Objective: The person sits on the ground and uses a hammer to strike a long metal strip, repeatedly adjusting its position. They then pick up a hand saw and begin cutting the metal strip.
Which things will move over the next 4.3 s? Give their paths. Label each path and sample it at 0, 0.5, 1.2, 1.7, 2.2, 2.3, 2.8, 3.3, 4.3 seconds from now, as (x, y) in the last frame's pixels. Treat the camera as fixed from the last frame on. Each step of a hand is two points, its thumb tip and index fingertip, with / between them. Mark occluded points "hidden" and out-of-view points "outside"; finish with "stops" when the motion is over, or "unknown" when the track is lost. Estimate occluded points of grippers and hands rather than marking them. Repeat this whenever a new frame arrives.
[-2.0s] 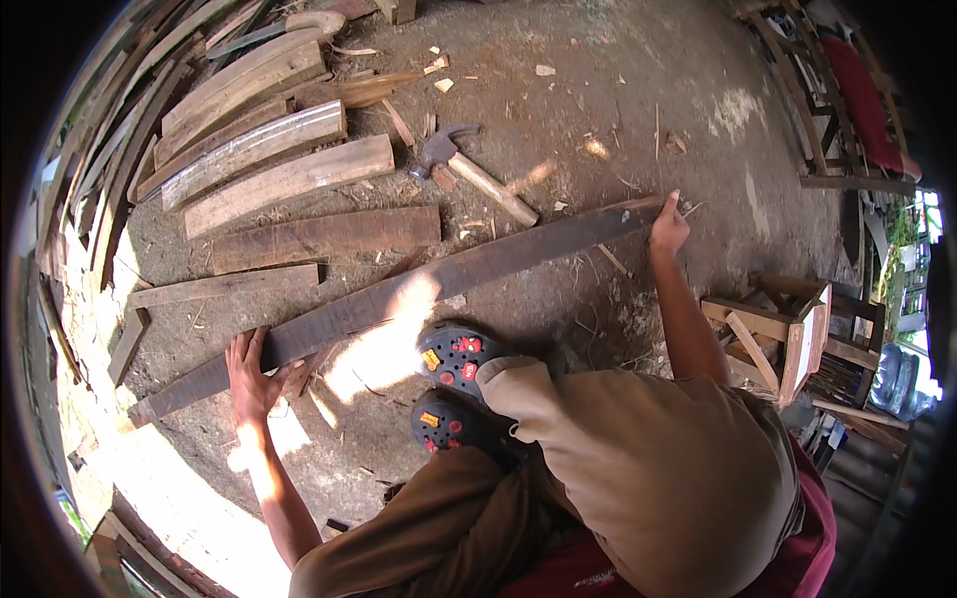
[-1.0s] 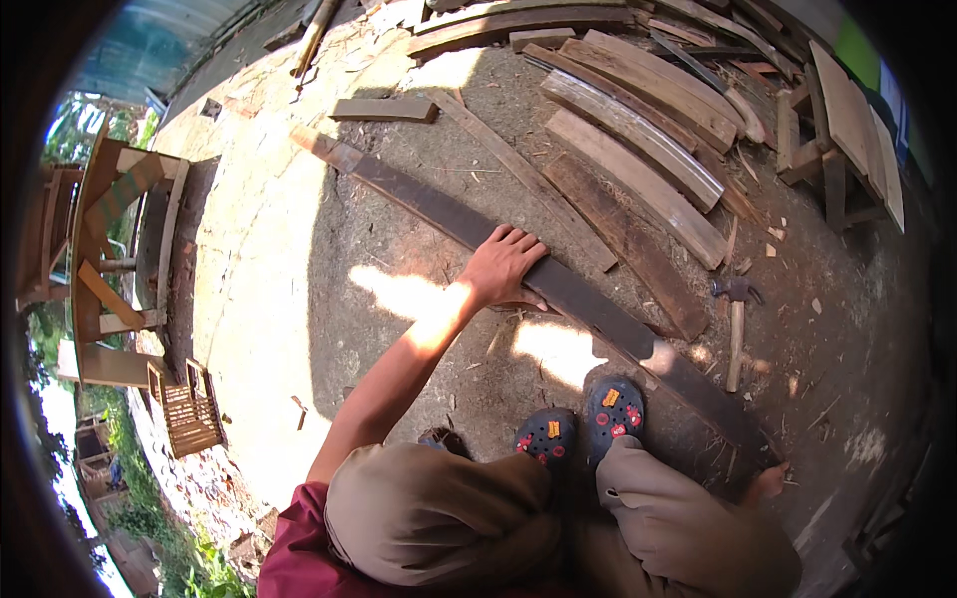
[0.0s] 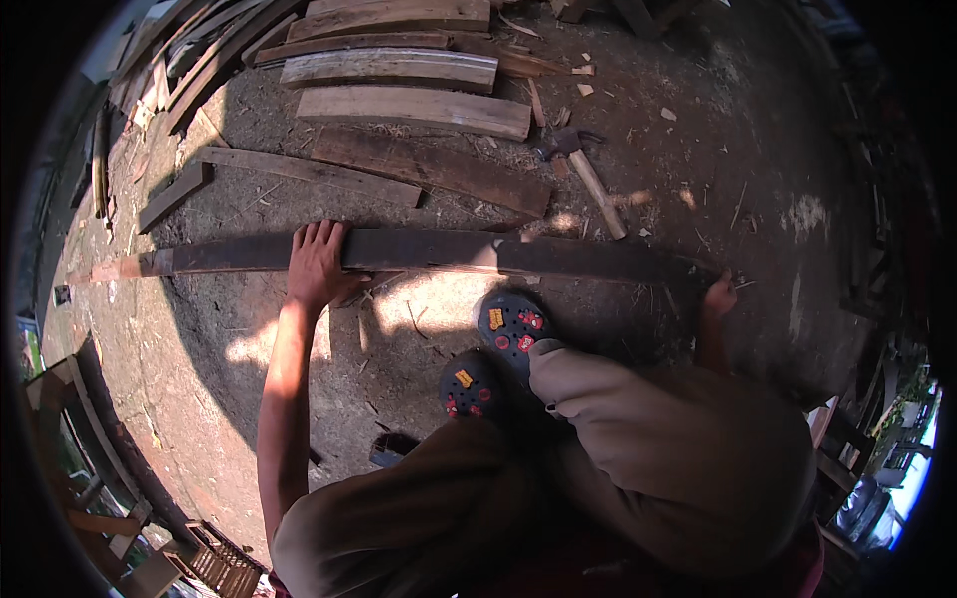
long dark stacked wooden planks: (381, 250) (408, 251) (399, 255) (413, 257) (398, 257) (397, 259) (359, 251) (304, 247) (277, 242)
left hand: (363, 281)/(346, 224) (346, 285)/(324, 227) (297, 283)/(298, 229) (299, 281)/(299, 230) (293, 280)/(292, 230) (286, 279)/(284, 229) (270, 275)/(264, 229) (292, 267)/(224, 264) (256, 221)/(234, 259)
right hand: (725, 267)/(718, 279) (727, 285)/(715, 288) (707, 300)/(712, 300) (699, 280)/(707, 280) (733, 293)/(726, 286) (737, 295)/(730, 288) (563, 285)/(580, 226) (545, 282)/(556, 231) (583, 270)/(584, 226)

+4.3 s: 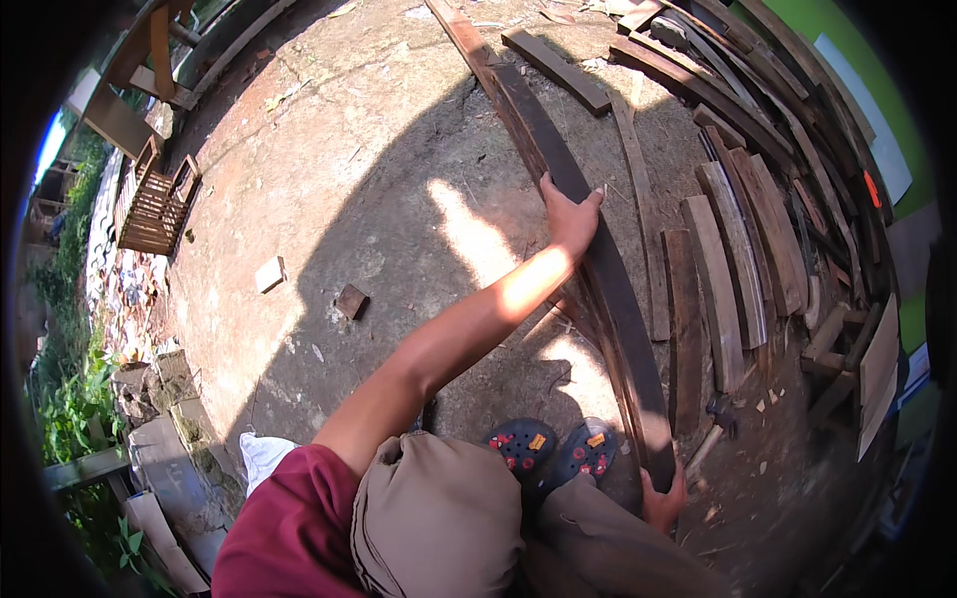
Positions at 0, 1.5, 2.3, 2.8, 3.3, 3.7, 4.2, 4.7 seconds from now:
long dark stacked wooden planks: (580, 217) (593, 273) (616, 358) (612, 324) (579, 247) (585, 242) (583, 238) (577, 262)
left hand: (598, 193)/(543, 171) (595, 210)/(532, 173) (550, 264)/(595, 232) (556, 272)/(595, 236) (574, 299)/(608, 259) (566, 269)/(618, 238) (553, 238)/(589, 212) (550, 265)/(582, 234)
right hand: (643, 475)/(675, 459) (636, 472)/(672, 458) (624, 473)/(665, 470) (631, 482)/(670, 477) (633, 484)/(670, 480) (631, 476)/(673, 462) (643, 469)/(676, 460) (643, 489)/(675, 477)

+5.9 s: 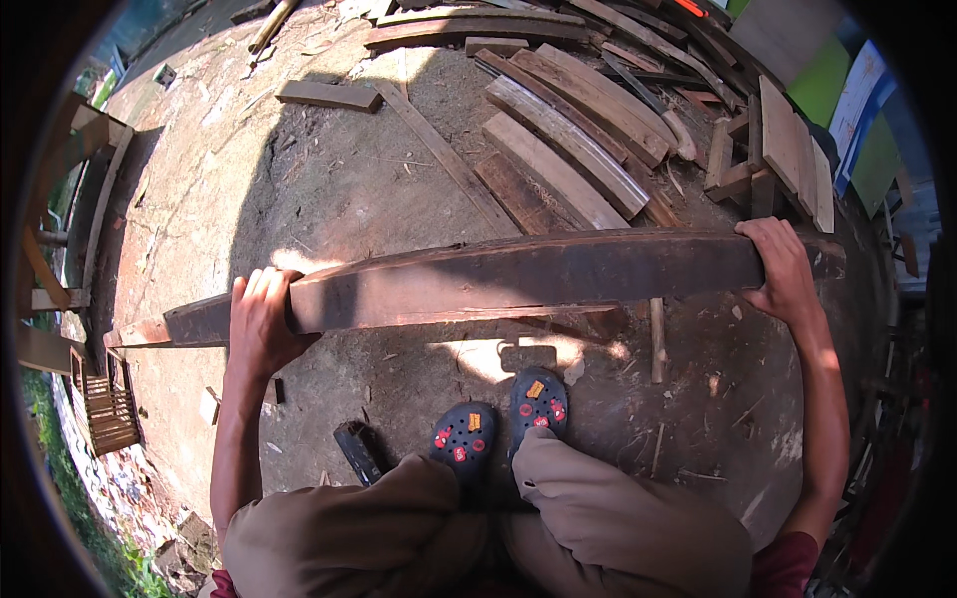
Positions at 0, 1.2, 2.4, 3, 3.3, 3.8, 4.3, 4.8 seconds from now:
long dark stacked wooden planks: (434, 287) outside hidden hidden hidden outside outside (485, 7)
left hand: (315, 328)/(297, 275) (292, 281)/(251, 179) outside unknown

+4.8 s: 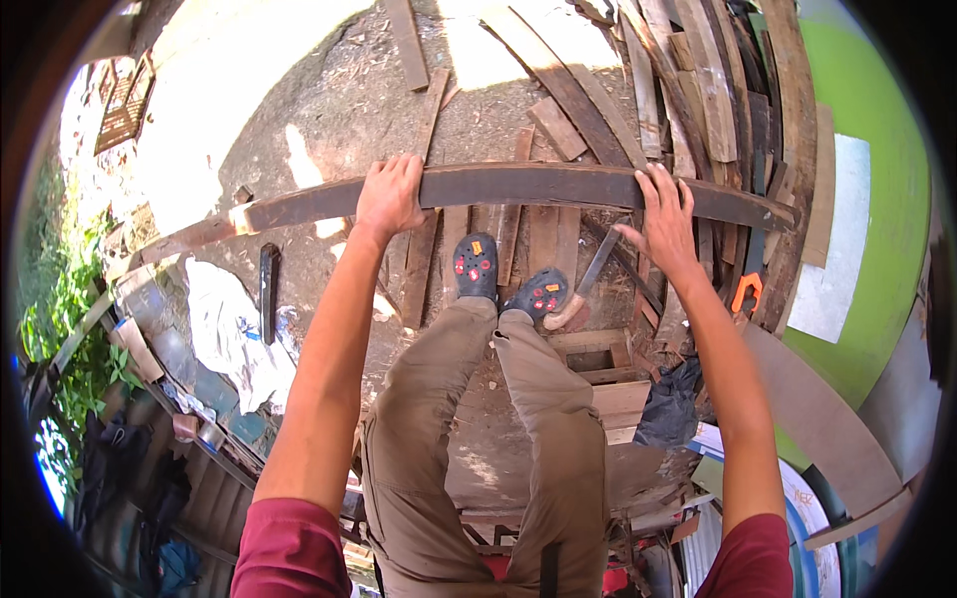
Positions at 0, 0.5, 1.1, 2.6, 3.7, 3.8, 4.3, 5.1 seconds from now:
long dark stacked wooden planks: (471, 184) (480, 173) (394, 144) (394, 144) (394, 144) (394, 144) (394, 144) (418, 132)
hand saw with orange handle: (754, 259) (754, 259) (754, 259) (754, 259) (588, 426) (522, 451) (390, 475) (231, 431)
left hand: (426, 204)/(416, 171) (426, 203)/(419, 158) (430, 298)/(403, 266) (527, 363)/(520, 351) (527, 376)/(519, 379) (462, 362)/(462, 363) (323, 378)/(326, 373) (278, 232)/(262, 198)
right hand: (625, 224)/(643, 168) (595, 237)/(616, 193) (618, 387)/(622, 393) (714, 277)/(744, 286) (572, 446)/(573, 438) (541, 449)/(535, 452) (446, 460)/(446, 470) (299, 467)/(299, 469)

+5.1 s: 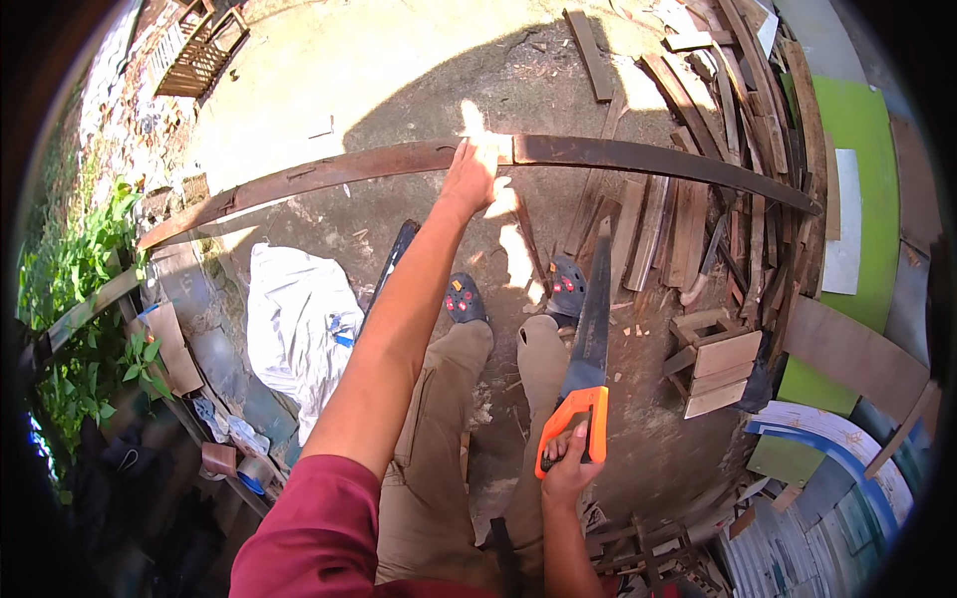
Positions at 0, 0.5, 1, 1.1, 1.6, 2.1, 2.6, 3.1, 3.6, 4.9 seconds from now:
long dark stacked wooden planks: (531, 149) (503, 165) (498, 164) (501, 161) (523, 128) (542, 108) (539, 115) (544, 120) (554, 129) (538, 151)
hand saw with orange handle: (589, 347) (630, 338) (614, 340) (615, 337) (592, 339) (585, 322) (576, 321) (558, 314) (559, 317) (570, 335)
left hand: (507, 181)/(494, 142) (508, 174)/(501, 139) (493, 173)/(484, 134) (500, 175)/(487, 133) (491, 161)/(479, 127) (485, 151)/(473, 116) (490, 152)/(479, 116) (491, 154)/(482, 118) (507, 157)/(497, 124) (483, 245)/(469, 201)
right hand: (583, 425)/(572, 434) (626, 398)/(619, 415) (608, 380)/(602, 389) (604, 380)/(597, 389) (575, 371)/(561, 381) (558, 368)/(545, 370) (549, 368)/(538, 372) (533, 367)/(525, 368) (543, 370)/(529, 382) (556, 388)/(548, 388)

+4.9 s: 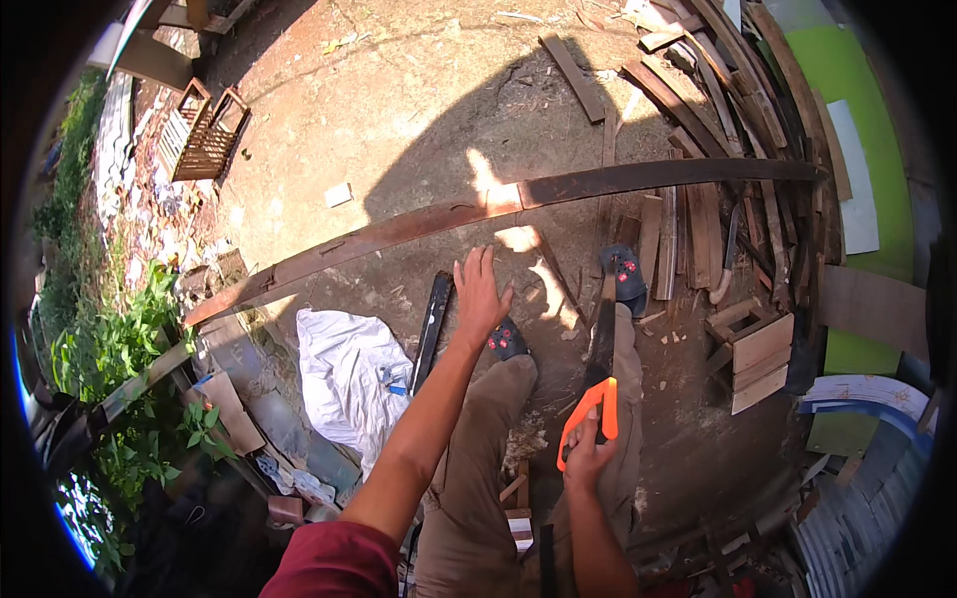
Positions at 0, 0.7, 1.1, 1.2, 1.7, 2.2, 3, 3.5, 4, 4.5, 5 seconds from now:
long dark stacked wooden planks: (538, 191) (538, 191) (538, 191) (554, 188) (570, 181) (564, 172) (578, 164) (594, 164) (588, 166) (583, 168) (558, 173)
hand saw with orange handle: (601, 359) (693, 306) (682, 253) (673, 257) stops
left hand: (510, 288)/(489, 250) (444, 325)/(427, 311) (524, 230)/(505, 182) (534, 219)/(520, 171) (544, 199)/(522, 165) (536, 157)/(516, 157) (521, 146)/(508, 152) (531, 167)/(510, 149) (533, 191)/(507, 156) (533, 195)/(506, 161) (544, 194)/(514, 162)
right hand: (592, 411)/(585, 412) (712, 355)/(668, 351) (633, 255)/(649, 270) (615, 259)/(631, 273) (652, 172)/(675, 177) (552, 177)/(551, 149) (543, 175)/(545, 155) (539, 182)/(542, 151) (541, 192)/(550, 155) (544, 190)/(551, 157) (559, 188)/(561, 157)

